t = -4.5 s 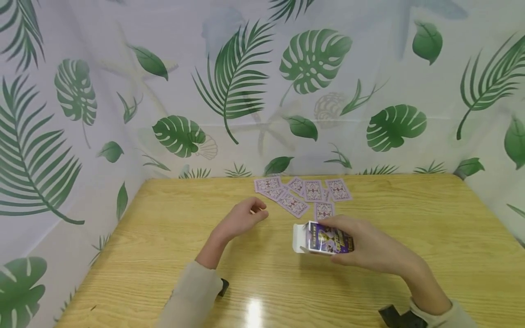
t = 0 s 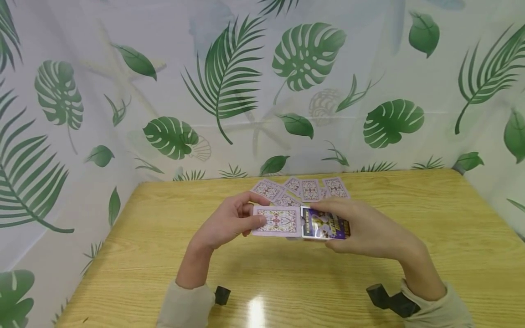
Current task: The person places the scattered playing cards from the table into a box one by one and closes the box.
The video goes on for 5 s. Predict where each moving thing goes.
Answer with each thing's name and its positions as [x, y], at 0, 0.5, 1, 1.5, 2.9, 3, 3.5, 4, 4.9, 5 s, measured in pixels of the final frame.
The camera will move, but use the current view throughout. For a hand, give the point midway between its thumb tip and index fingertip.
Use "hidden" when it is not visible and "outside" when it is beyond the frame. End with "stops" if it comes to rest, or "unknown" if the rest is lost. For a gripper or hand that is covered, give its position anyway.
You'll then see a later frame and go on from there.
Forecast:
purple playing card box: [324, 224] [324, 225] [324, 223] [324, 224] [317, 230] [317, 230] [315, 230] [315, 230] [318, 226] [319, 226]
pink patterned playing card: [276, 221] [280, 222] [285, 223] [292, 223] [290, 231] [290, 231] hidden hidden hidden hidden
left hand: [275, 209] [276, 208] [278, 210] [284, 212] [297, 219] [296, 220] [299, 221] [299, 222] [290, 213] [286, 210]

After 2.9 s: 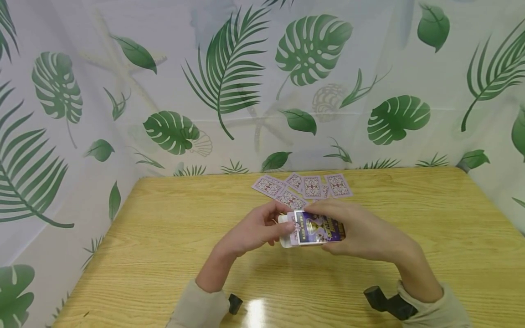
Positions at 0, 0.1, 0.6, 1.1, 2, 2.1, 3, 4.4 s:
pink patterned playing card: [269, 186] [269, 186] [269, 186] [269, 186] [269, 186] [269, 186] [269, 186] [251, 206]
left hand: [299, 217] [299, 217] [301, 219] [301, 220] [292, 210] [288, 207] [274, 196] [257, 199]

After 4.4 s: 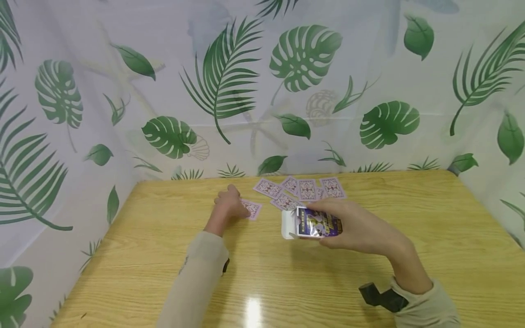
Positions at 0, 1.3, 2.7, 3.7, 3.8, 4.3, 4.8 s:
pink patterned playing card: [247, 209] [255, 200] [270, 215] [271, 218] [272, 218] [273, 218] [279, 221]
left hand: [253, 202] [251, 191] [266, 202] [268, 205] [268, 205] [269, 205] [273, 209]

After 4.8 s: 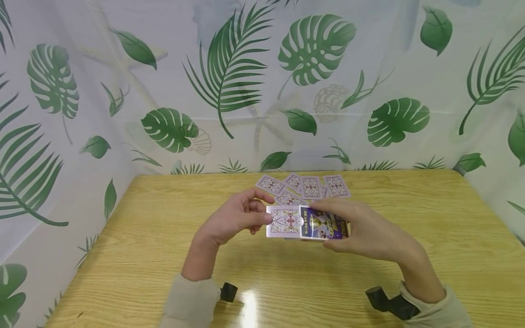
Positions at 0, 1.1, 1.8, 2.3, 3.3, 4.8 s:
pink patterned playing card: [271, 185] [271, 185] [271, 185] [271, 185] [271, 185] [263, 195]
left hand: [279, 207] [295, 214] [301, 220] [300, 221] [274, 192] [265, 193]

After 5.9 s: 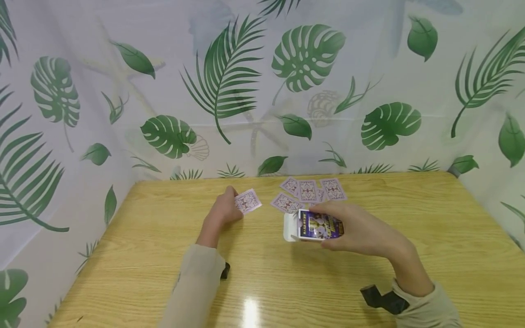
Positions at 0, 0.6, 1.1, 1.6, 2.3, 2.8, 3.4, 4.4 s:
pink patterned playing card: [246, 202] [252, 192] [267, 188] [277, 210] [274, 222] [278, 224] [284, 222] [292, 227]
left hand: [249, 203] [259, 191] [267, 190] [273, 204] [271, 214] [275, 212] [278, 208] [298, 215]

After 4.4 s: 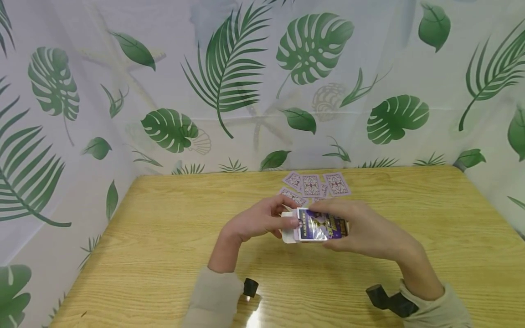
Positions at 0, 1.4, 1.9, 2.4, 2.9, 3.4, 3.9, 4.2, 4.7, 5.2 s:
purple playing card box: [322, 225] [321, 220] [321, 196] [320, 185] [313, 183] [296, 187] [285, 189] [262, 184] [252, 191] [254, 201]
left hand: [303, 212] [302, 204] [301, 213] [328, 202] [319, 190] [305, 186] [294, 184] [272, 183] [261, 191] [263, 199]
right hand: [319, 222] [318, 217] [321, 193] [321, 183] [321, 184] [308, 196] [298, 205] [310, 196] [343, 190] [343, 192]

